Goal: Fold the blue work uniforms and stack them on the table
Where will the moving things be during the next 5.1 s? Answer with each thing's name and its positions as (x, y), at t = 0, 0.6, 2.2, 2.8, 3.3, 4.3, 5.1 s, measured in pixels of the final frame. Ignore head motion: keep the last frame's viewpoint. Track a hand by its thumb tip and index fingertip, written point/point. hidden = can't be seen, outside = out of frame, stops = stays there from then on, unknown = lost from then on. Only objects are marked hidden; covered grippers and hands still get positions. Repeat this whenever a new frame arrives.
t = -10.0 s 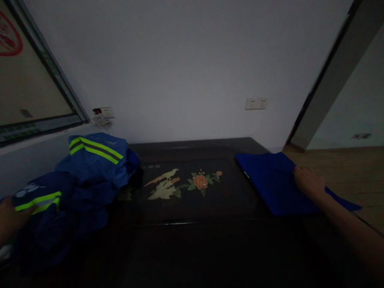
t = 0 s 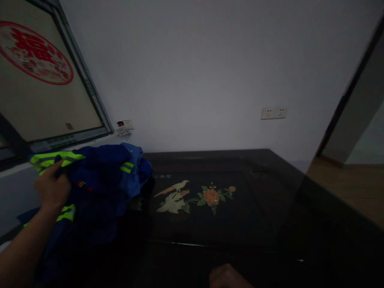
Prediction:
blue short-sleeved work shirt with reflective stripes: hidden (172, 212) (231, 233) (227, 232) (229, 233) (223, 228) (221, 256)
right hand: outside (244, 209)/(239, 201) unknown

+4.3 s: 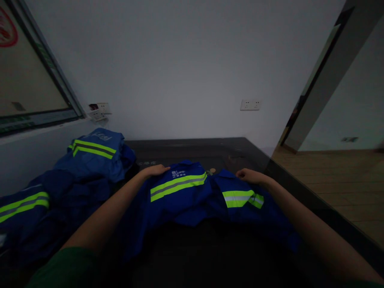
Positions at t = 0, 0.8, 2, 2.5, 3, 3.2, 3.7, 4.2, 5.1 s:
blue short-sleeved work shirt with reflective stripes: (204, 198) (202, 214) (190, 109) (198, 164) (201, 185) (197, 204) (199, 219) (197, 216) (197, 216)
left hand: (174, 167)/(169, 176) (156, 203)/(158, 200) unknown
right hand: (238, 181)/(238, 183) (253, 218)/(242, 212) unknown

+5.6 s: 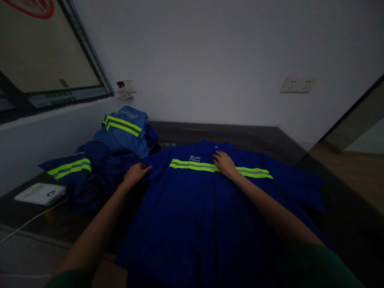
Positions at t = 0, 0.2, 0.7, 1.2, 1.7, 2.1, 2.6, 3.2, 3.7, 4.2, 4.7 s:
blue short-sleeved work shirt with reflective stripes: (213, 210) (213, 207) (208, 204) (208, 204) (212, 202) (213, 200) stops
left hand: (150, 167)/(145, 170) (147, 156)/(146, 157) (137, 149)/(135, 144) (182, 155)/(182, 149) (183, 152)/(182, 148) (206, 159)/(207, 154) (210, 162)/(211, 155) (223, 172)/(224, 165) unknown

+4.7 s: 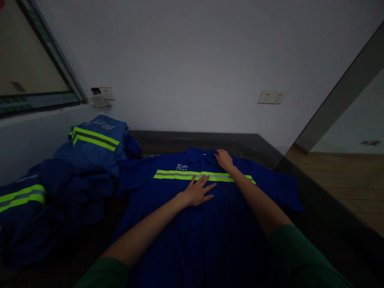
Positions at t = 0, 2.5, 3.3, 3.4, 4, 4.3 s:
blue short-sleeved work shirt with reflective stripes: (203, 214) (211, 245) (209, 234) (211, 236) (212, 227) (212, 227)
left hand: (214, 197)/(217, 185) outside outside outside (139, 261)/(145, 241) (146, 257)/(149, 231)
right hand: (215, 155)/(215, 153) outside outside outside (159, 193)/(157, 186) (147, 181)/(150, 173)

